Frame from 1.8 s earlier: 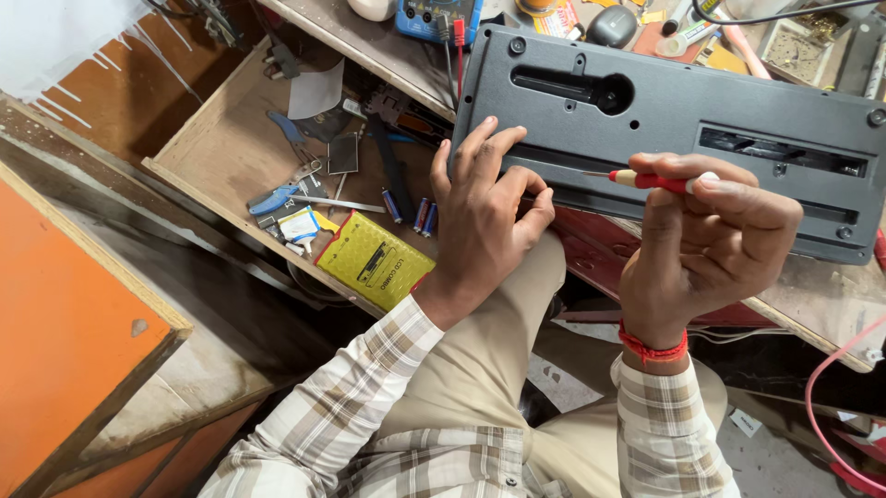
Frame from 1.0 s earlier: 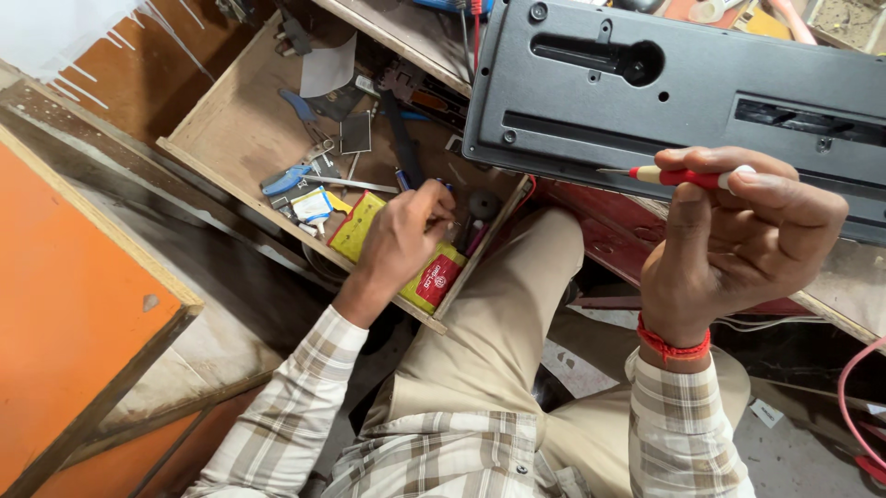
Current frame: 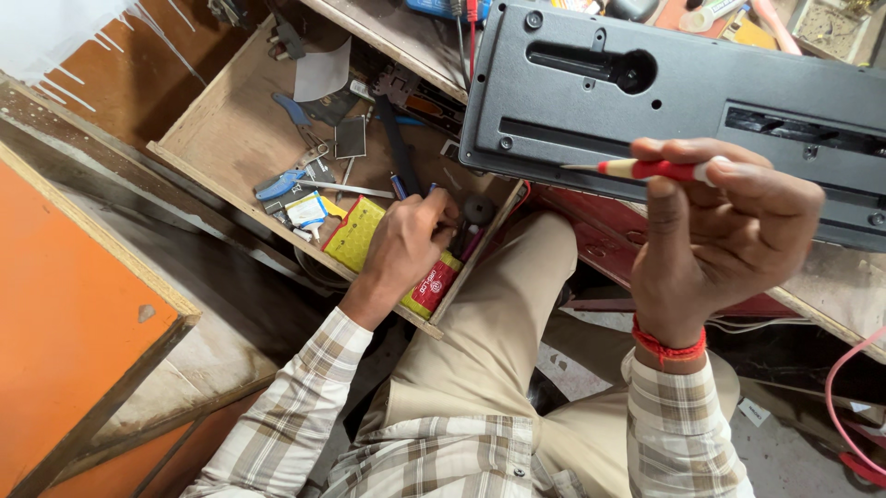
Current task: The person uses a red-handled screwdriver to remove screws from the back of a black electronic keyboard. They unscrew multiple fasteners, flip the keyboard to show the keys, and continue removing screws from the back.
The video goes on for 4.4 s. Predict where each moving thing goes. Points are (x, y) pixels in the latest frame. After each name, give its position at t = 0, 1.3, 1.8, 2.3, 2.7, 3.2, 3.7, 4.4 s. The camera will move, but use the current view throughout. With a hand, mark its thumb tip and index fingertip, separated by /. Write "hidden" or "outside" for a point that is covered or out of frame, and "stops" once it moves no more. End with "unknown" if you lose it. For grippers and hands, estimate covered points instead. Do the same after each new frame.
red-handled screwdriver: (648, 169) (509, 131) (502, 117) (501, 121) (500, 121) (495, 120) (479, 123) (482, 114)
left hand: (448, 228)/(447, 213) (483, 173)/(478, 141) (486, 173)/(478, 140) (484, 173)/(476, 138) (479, 172)/(473, 139) (474, 170)/(469, 138) (465, 172)/(460, 142) (466, 170)/(461, 139)
right hand: (659, 168)/(717, 173) (505, 134)/(540, 124) (489, 120)/(534, 83) (491, 121)/(522, 101) (484, 123)/(522, 100) (487, 126)/(511, 98) (474, 137)/(485, 113) (471, 117)/(487, 97)

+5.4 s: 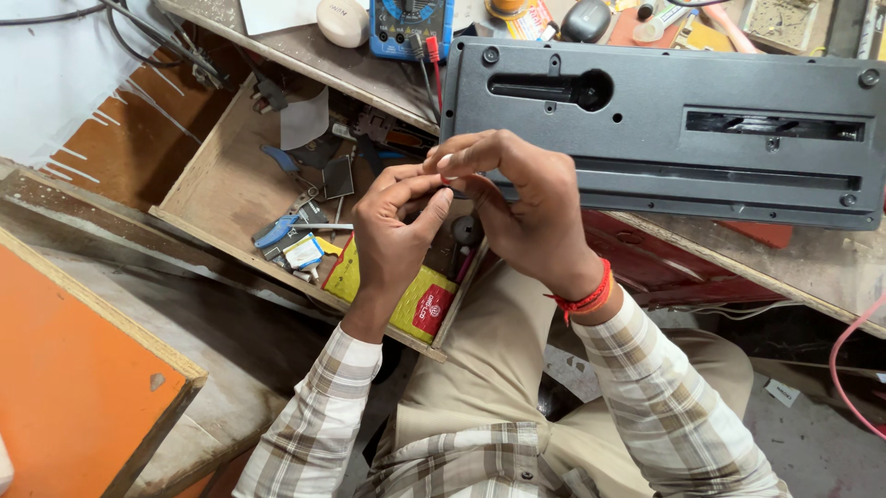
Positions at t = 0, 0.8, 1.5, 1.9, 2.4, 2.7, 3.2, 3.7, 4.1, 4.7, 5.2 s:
red-handled screwdriver: (446, 173) (496, 177) (504, 155) (515, 159) (527, 150) (522, 155) (525, 159) (524, 159) (521, 161) stops
left hand: (446, 191)/(445, 173) (442, 180)/(435, 179) (442, 191)/(442, 173) (447, 182)/(444, 179) (460, 178)/(439, 180) (452, 192)/(443, 178) (455, 182)/(443, 183) (465, 183)/(438, 176) (452, 188)/(443, 185) (453, 185)/(444, 179) (464, 178)/(440, 183)
right hand: (467, 178)/(454, 168) (502, 182)/(516, 170) (506, 158)/(536, 135) (521, 161)/(556, 139) (536, 148)/(577, 136) (533, 156)/(574, 136) (537, 157)/(582, 135) (535, 158)/(578, 142) (531, 157)/(574, 140) (535, 160)/(580, 141) (534, 164)/(579, 145)

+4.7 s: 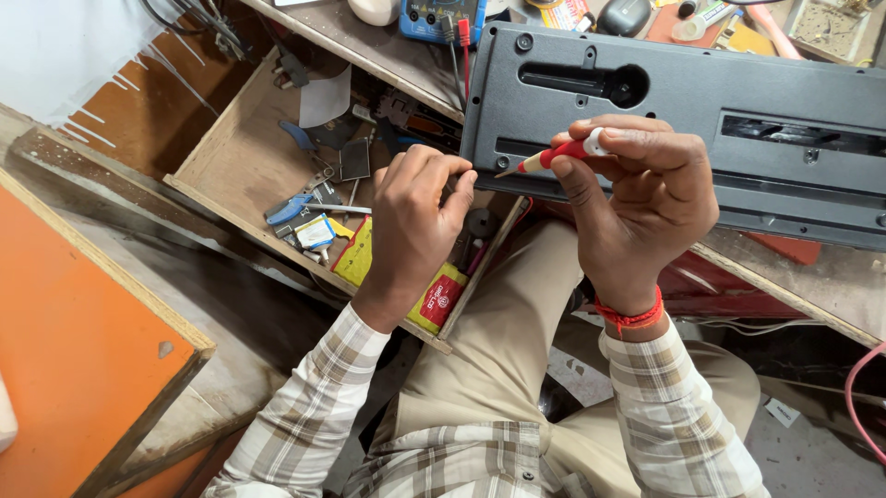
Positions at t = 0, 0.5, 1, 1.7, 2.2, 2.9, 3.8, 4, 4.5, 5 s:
red-handled screwdriver: (550, 158) (549, 159) (549, 160) (551, 161) (560, 165) (557, 164) (516, 68) stops
left hand: (473, 175)/(464, 168) (485, 169)/(460, 172) (467, 176)/(463, 172) (481, 169)/(460, 172) (448, 222)/(445, 219) (447, 232)/(454, 226) (500, 155)/(476, 113) stops
right hand: (562, 154)/(612, 137) (561, 157)/(610, 141) (561, 158)/(611, 138) (564, 162)/(614, 142) (569, 165)/(623, 146) (568, 164)/(619, 143) (527, 60)/(558, 37) (524, 65)/(555, 43) (521, 67)/(551, 40) (522, 62)/(552, 34)

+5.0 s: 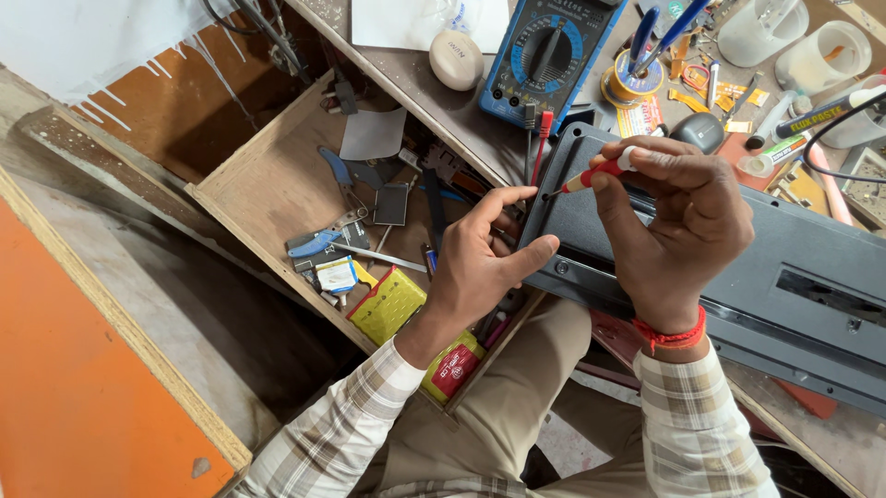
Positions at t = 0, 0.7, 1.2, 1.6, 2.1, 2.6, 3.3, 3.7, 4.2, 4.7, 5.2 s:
red-handled screwdriver: (591, 176) (561, 176) (570, 164) (587, 166) (581, 169) (573, 157) (575, 156) (563, 156) (566, 157) (560, 160) (546, 153)
left hand: (553, 242)/(534, 191) (548, 236)/(530, 186) (547, 230)/(527, 181) (548, 231)/(527, 181) (551, 232)/(528, 182) (549, 231)/(527, 181) (538, 222)/(519, 174) (539, 221)/(521, 175) (542, 224)/(522, 174) stops
right hand: (603, 175)/(644, 161) (558, 180)/(580, 177) (571, 161)/(593, 153) (595, 163)/(622, 158) (589, 166)/(616, 153) (568, 160)/(597, 156) (567, 153)/(597, 145) (539, 152)/(579, 139) (539, 156)/(589, 146) (531, 156)/(575, 143) (536, 160)/(548, 143)

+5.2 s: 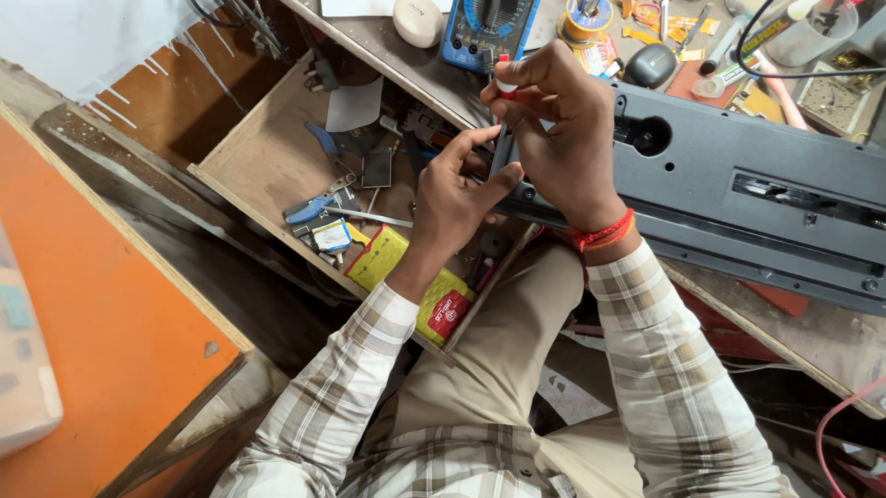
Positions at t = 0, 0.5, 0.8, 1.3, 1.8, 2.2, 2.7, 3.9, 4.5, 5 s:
red-handled screwdriver: (507, 93) (519, 98) (511, 98) (521, 92) stops
right hand: (499, 102)/(506, 82) (497, 102)/(526, 82) (513, 107)/(520, 87) (519, 105)/(538, 85) (518, 104)/(536, 81) (518, 97)/(541, 75) (524, 91)/(541, 71) (515, 89)/(532, 69) (503, 101)/(535, 70) (511, 82)/(532, 71)

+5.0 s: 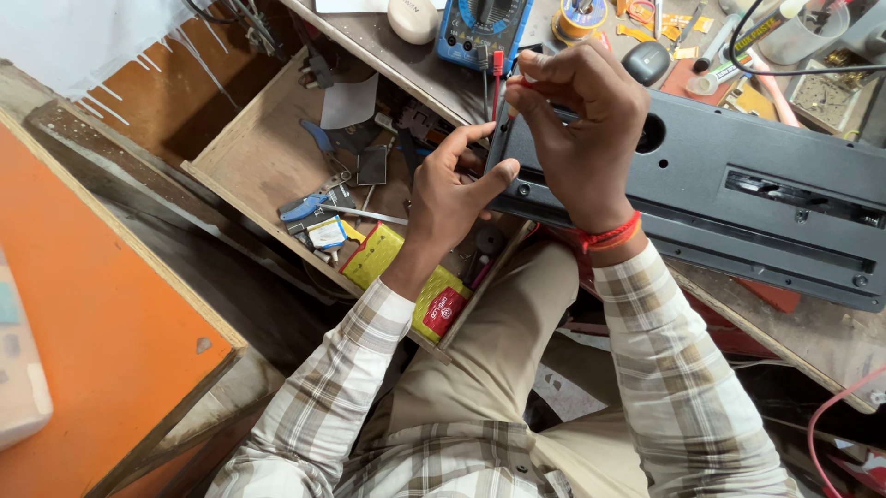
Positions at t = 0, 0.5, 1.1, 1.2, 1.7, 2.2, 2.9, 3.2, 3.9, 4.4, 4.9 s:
red-handled screwdriver: (521, 84) (520, 87) (521, 90) (525, 89) (518, 82) (529, 83) (520, 86) (535, 82) (546, 80) stops
right hand: (505, 79)/(526, 68) (508, 83)/(522, 72) (515, 94)/(521, 73) (501, 102)/(531, 74) (523, 88)/(532, 70) (518, 83)/(538, 63) (530, 91)/(530, 66) (529, 82)/(546, 61) (536, 76)/(550, 43) (536, 79)/(550, 52) (536, 83)/(551, 54)

